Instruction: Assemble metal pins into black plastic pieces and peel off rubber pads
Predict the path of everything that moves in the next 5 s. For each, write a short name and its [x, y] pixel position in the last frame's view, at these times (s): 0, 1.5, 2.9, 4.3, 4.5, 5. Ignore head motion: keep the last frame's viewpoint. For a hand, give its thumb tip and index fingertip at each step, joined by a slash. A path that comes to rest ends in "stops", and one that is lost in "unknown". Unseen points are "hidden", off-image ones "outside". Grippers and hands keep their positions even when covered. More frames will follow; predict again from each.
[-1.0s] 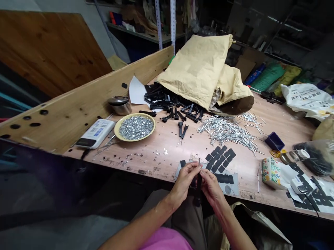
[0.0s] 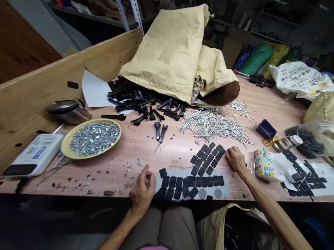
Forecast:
black plastic piece with metal pin: [230, 156] [218, 164] hidden hidden hidden hidden
black plastic piece with metal pin: [163, 133] [163, 133] [163, 133] [122, 204] [123, 203] [122, 207]
left hand: [150, 176]/[147, 167] [151, 175]/[150, 166] [149, 174]/[153, 162] [112, 180]/[115, 178] [113, 178]/[118, 175] [115, 176]/[125, 171]

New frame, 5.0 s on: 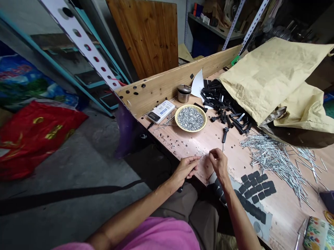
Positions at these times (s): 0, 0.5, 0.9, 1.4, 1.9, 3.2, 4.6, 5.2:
black plastic piece with metal pin: [184, 180] [204, 175] [213, 176] [218, 177] [219, 179] [226, 184] [230, 202] [232, 206]
left hand: [202, 160]/[202, 158] [217, 171]/[218, 167] [218, 179]/[223, 172] [218, 181]/[228, 176] [225, 182]/[227, 176] [227, 187]/[237, 182] [243, 216]/[239, 207] [238, 214]/[242, 214]
right hand: [210, 153]/[208, 154] [220, 166]/[223, 165] [223, 179]/[220, 176] [228, 179]/[227, 176] [229, 185]/[227, 178] [238, 186]/[234, 183] [245, 213]/[240, 208] [246, 217]/[242, 214]

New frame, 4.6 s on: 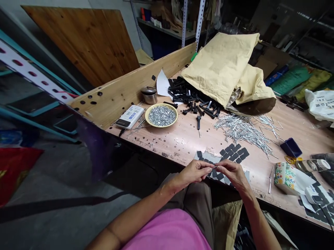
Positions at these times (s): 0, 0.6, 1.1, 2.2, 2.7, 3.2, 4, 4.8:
black plastic piece with metal pin: [211, 169] [213, 172] [215, 163] [216, 161] [214, 167] [236, 172] [250, 169] [244, 169]
left hand: [214, 169]/[216, 168] [213, 172]/[217, 172] [213, 163]/[216, 163] [216, 162]/[216, 166] [219, 158]/[219, 159] [224, 159]/[224, 157] [201, 155]/[202, 148] [201, 155]/[203, 148]
right hand: [216, 167]/[214, 167] [218, 170]/[217, 171] [219, 161]/[218, 165] [219, 159]/[216, 162] [220, 160]/[218, 161] [234, 162]/[231, 165] [241, 161]/[238, 164] [237, 163]/[235, 167]

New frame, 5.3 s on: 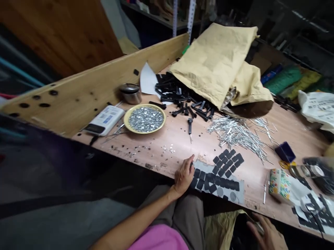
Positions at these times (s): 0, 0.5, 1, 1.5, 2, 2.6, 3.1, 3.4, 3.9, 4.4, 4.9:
black plastic piece with metal pin: [190, 126] [189, 126] [179, 170] [145, 192] [151, 185] [159, 184] [156, 189] [174, 177] [181, 174] [187, 171] [189, 172]
left hand: [190, 165]/[194, 156] [186, 163]/[191, 155] [194, 172]/[200, 173] [159, 163]/[163, 161] [166, 159]/[174, 157] [172, 162]/[179, 157] [176, 170]/[184, 165] [180, 174]/[186, 173] [183, 174]/[189, 171] [192, 171]/[197, 168] [195, 171]/[199, 169]
right hand: [247, 221]/[249, 213] [192, 137]/[192, 139] [198, 169]/[204, 178] [174, 150]/[171, 152] [172, 153]/[176, 151] [177, 160]/[177, 159] [180, 165]/[179, 165] [182, 172]/[183, 172] [187, 171]/[184, 172] [196, 166]/[190, 166] [199, 168]/[194, 167]

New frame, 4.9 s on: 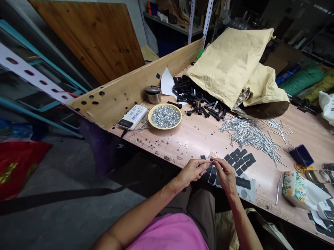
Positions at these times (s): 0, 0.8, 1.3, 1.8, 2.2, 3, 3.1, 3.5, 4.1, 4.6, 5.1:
black plastic piece with metal pin: [206, 165] [214, 172] [219, 176] [217, 171] [219, 178] [258, 171] [247, 178] [260, 167] [249, 173] [283, 207] hidden
left hand: [211, 164]/[214, 163] [216, 174]/[219, 175] [220, 177]/[221, 178] [218, 170]/[221, 170] [230, 166]/[228, 164] [209, 162]/[206, 153] [208, 162]/[207, 153] [206, 161]/[207, 154] [207, 161]/[208, 155] [205, 162]/[206, 155] [206, 159]/[210, 152]
right hand: [215, 162]/[210, 161] [220, 172]/[217, 173] [224, 177]/[218, 177] [223, 167]/[225, 175] [231, 170]/[221, 168] [249, 162]/[245, 164] [242, 164]/[238, 166] [247, 163]/[241, 165] [242, 161]/[239, 165] [275, 192]/[269, 195] unknown

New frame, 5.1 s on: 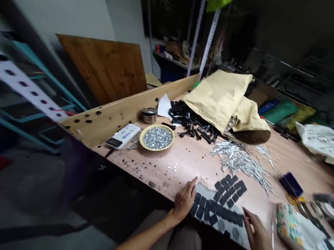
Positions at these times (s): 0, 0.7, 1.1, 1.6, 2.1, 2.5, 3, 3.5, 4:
bunch of black plastic pieces: hidden [200, 145] [195, 150] [197, 153] [200, 150] [195, 149] [196, 148] [194, 148] [197, 146]
left hand: [194, 187]/[199, 178] [191, 167]/[196, 154] [200, 147]/[200, 149] [201, 144]/[206, 150] [203, 146]/[204, 147] [201, 146]/[200, 147] [200, 143]/[199, 145] [199, 145]/[197, 142] [200, 145]/[199, 145]

